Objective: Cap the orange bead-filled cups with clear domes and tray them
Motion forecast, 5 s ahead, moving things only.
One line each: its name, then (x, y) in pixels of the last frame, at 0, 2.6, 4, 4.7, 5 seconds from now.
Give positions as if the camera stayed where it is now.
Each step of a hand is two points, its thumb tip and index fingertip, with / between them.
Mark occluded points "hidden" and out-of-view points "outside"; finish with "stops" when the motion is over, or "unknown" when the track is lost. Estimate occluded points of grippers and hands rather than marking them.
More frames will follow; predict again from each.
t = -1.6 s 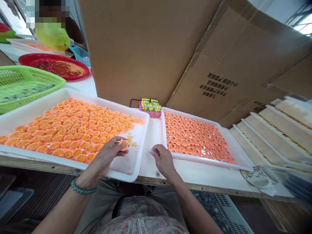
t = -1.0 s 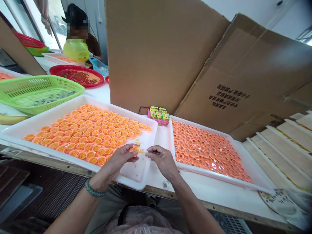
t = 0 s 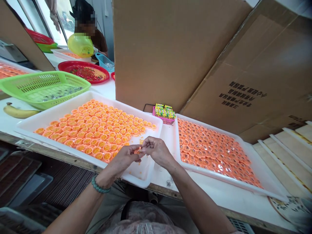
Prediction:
orange bead-filled cup: (138, 151) (251, 164) hidden hidden hidden
orange bead-filled cup: hidden hidden (143, 134) (138, 146) (136, 145)
clear plastic dome: (139, 150) (252, 164) hidden hidden hidden
small glue tube: hidden hidden (127, 141) (138, 147) (144, 149)
right hand: (140, 148)/(143, 149) (253, 163)/(252, 159) (143, 137)/(141, 133) (143, 148)/(139, 149) (143, 152)/(140, 148)

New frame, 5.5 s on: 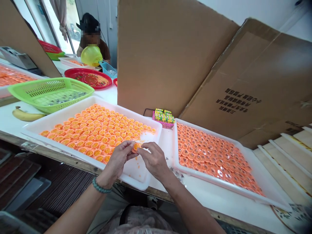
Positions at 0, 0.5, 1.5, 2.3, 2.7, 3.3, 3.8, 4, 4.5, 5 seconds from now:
clear plastic dome: hidden hidden hidden hidden hidden (159, 165) (158, 161) (151, 156) (140, 145) (139, 146)
small glue tube: (145, 150) (168, 152) hidden hidden hidden hidden hidden (151, 153) hidden hidden
left hand: (136, 143)/(136, 145) (137, 144)/(136, 143) (141, 148)/(139, 147) (141, 148)/(140, 146) (142, 147)/(141, 146) (141, 148)/(140, 146) (141, 147)/(140, 146) (140, 146)/(141, 146) (139, 145)/(141, 142) (138, 145)/(141, 141)
right hand: (143, 152)/(135, 151) (168, 155)/(164, 154) (170, 165)/(163, 159) (165, 167)/(163, 166) (162, 167)/(158, 163) (159, 168)/(156, 162) (159, 158)/(160, 155) (154, 154)/(155, 152) (140, 145)/(140, 144) (139, 141)/(139, 143)

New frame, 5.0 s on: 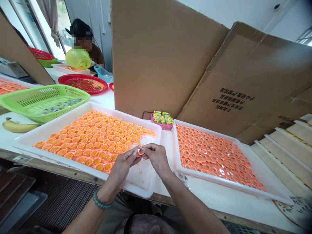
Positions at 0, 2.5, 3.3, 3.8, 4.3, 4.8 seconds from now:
orange bead-filled cup: (154, 133) (154, 133) (154, 133) (149, 133) (138, 153) (141, 159)
small glue tube: hidden hidden (137, 149) (133, 147) (145, 157) (151, 163)

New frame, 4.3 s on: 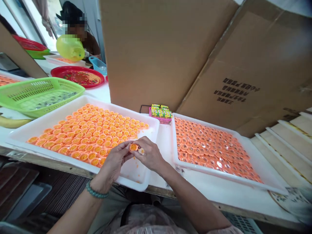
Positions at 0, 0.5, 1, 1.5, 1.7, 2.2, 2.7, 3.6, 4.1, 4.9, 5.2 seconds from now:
orange bead-filled cup: (134, 148) (139, 154) (139, 154) (139, 156) (138, 156) (138, 158) (137, 157) (137, 158) (137, 156) stops
small glue tube: (141, 151) (147, 158) (146, 154) (142, 151) (142, 152) (143, 152) (141, 152) (150, 151) hidden hidden hidden
left hand: (133, 145)/(135, 143) (140, 150)/(141, 148) (139, 152)/(141, 148) (140, 151)/(142, 151) (140, 151)/(141, 150) (140, 152)/(141, 151) (140, 151)/(142, 151) (139, 151)/(141, 152) (139, 151)/(139, 150) (137, 148)/(137, 148) (137, 148)/(137, 148)
right hand: (134, 152)/(132, 145) (138, 158)/(139, 151) (139, 158)/(140, 149) (144, 154)/(138, 151) (144, 154)/(138, 150) (144, 154)/(139, 150) (144, 155)/(137, 151) (152, 152)/(148, 148) (172, 186)/(169, 184) (158, 161)/(156, 162) (160, 161)/(156, 160)

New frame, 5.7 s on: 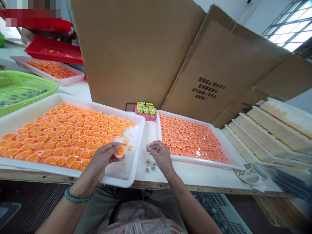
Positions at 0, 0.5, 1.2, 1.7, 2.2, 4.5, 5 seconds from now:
orange bead-filled cup: (119, 151) (118, 151) (116, 148) (118, 147) (119, 149) (226, 150) hidden
clear plastic dome: (148, 149) (128, 147) (127, 146) (126, 145) (119, 147) (227, 150) hidden
left hand: (121, 145)/(122, 146) (119, 145)/(120, 145) (117, 143)/(115, 142) (117, 143)/(120, 141) (120, 144)/(124, 144) unknown
right hand: (148, 148)/(150, 145) (124, 150)/(122, 143) (131, 144)/(130, 140) (125, 147)/(128, 142) (119, 146)/(121, 145) (228, 147)/(230, 148) unknown

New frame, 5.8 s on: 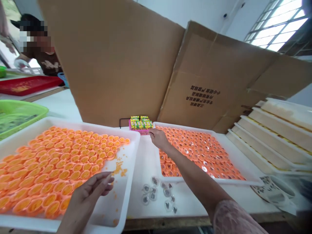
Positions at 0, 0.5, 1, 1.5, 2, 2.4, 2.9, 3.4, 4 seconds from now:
orange bead-filled cup: (127, 141) (126, 141) (103, 172) (105, 178) (105, 177) (103, 184) (106, 181) (105, 184) (109, 183)
clear plastic dome: hidden hidden hidden hidden hidden hidden hidden (143, 182) (127, 182)
small glue tube: (111, 175) (106, 175) (110, 176) (113, 187) (111, 183) hidden hidden hidden hidden
left hand: (109, 177)/(111, 174) (105, 177)/(110, 173) (96, 173)/(101, 165) (101, 177)/(104, 174) (100, 176)/(104, 174) (106, 179)/(107, 178) (109, 178)/(108, 178) (109, 180)/(107, 179) (111, 184)/(114, 177)
right hand: (152, 132)/(149, 133) (128, 143)/(126, 142) (101, 175)/(96, 170) (106, 185)/(100, 183) (110, 185)/(105, 183) (144, 189)/(141, 188) (147, 192)/(144, 194) (146, 184)/(142, 181) (129, 182)/(127, 176)

